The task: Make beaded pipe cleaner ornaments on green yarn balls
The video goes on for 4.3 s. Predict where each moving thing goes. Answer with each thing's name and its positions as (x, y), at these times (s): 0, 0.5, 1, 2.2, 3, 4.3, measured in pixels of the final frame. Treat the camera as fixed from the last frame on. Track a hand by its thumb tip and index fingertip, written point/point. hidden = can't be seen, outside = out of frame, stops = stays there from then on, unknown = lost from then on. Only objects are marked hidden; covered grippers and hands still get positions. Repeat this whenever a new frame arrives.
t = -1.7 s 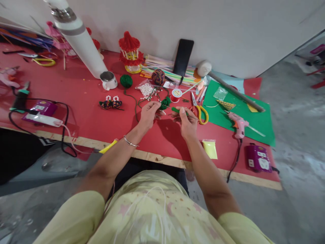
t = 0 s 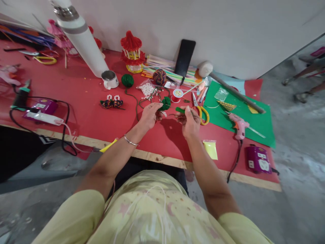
green yarn ornament piece: (166, 103) (167, 104) (170, 107) (167, 109) (169, 110) (172, 108)
left hand: (164, 104)/(160, 107) (163, 104)/(161, 108) (165, 106)/(164, 105) (163, 105)/(163, 106) (167, 109)/(165, 108) (170, 114)/(164, 114)
right hand: (188, 107)/(182, 108) (188, 107)/(181, 108) (189, 106)/(183, 108) (181, 109)/(179, 110) (183, 109)/(179, 109) (187, 106)/(181, 111)

